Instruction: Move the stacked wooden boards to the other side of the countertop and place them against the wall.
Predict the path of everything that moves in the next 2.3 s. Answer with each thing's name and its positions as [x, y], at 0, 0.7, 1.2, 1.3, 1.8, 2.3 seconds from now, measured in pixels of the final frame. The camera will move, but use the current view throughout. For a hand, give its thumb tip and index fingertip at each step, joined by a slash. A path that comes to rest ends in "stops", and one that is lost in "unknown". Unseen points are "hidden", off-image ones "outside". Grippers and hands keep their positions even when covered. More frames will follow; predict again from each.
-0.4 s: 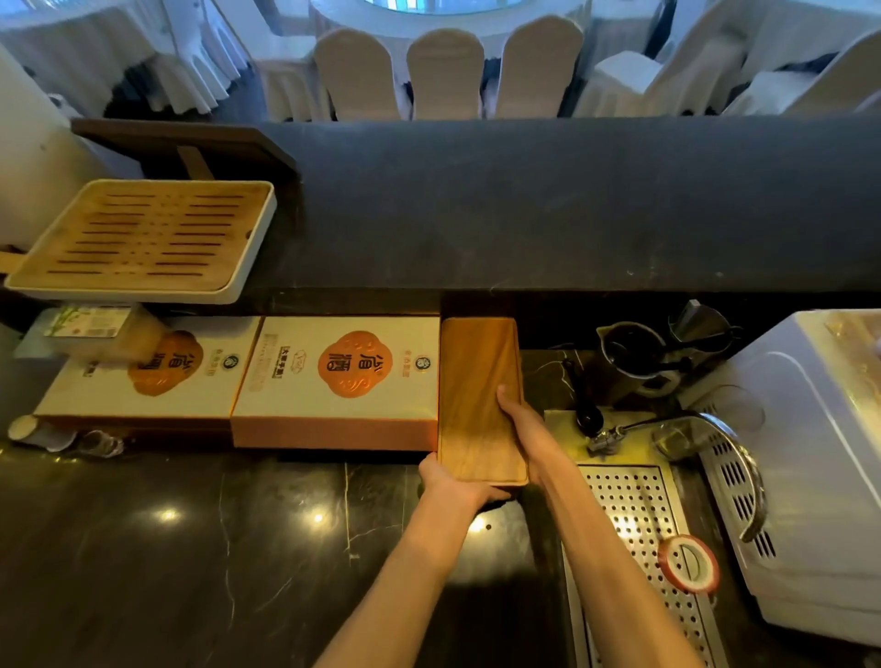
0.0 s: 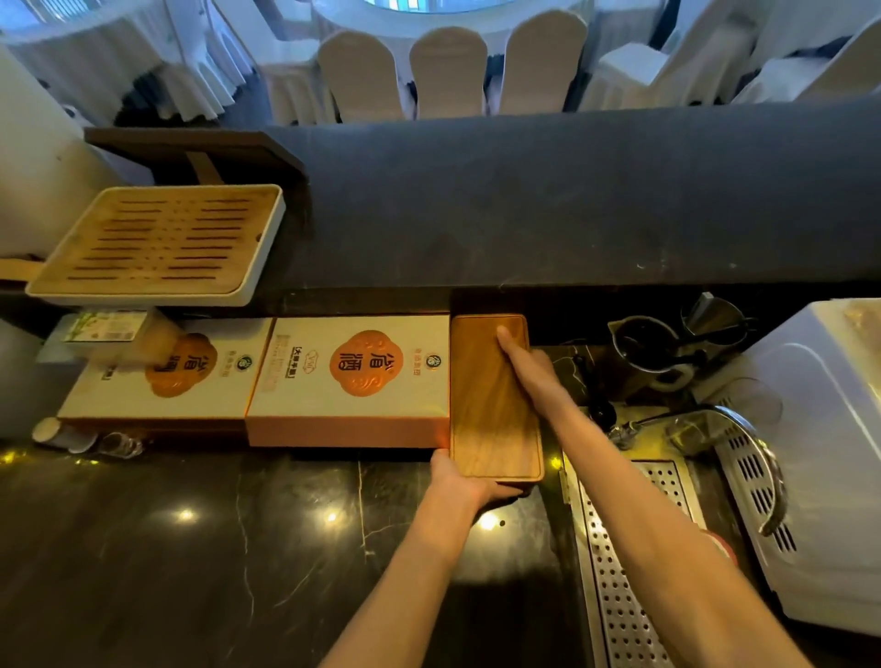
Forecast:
left hand: [456, 436]/[476, 446] [447, 443]/[474, 452] [472, 448]/[468, 448] [464, 449]/[465, 447] [494, 491]/[486, 439] [490, 505]/[492, 442]
right hand: [493, 328]/[497, 344] [498, 318]/[501, 342] [524, 445]/[520, 430] [526, 446]/[519, 431] [512, 501]/[520, 444] [513, 516]/[511, 456]

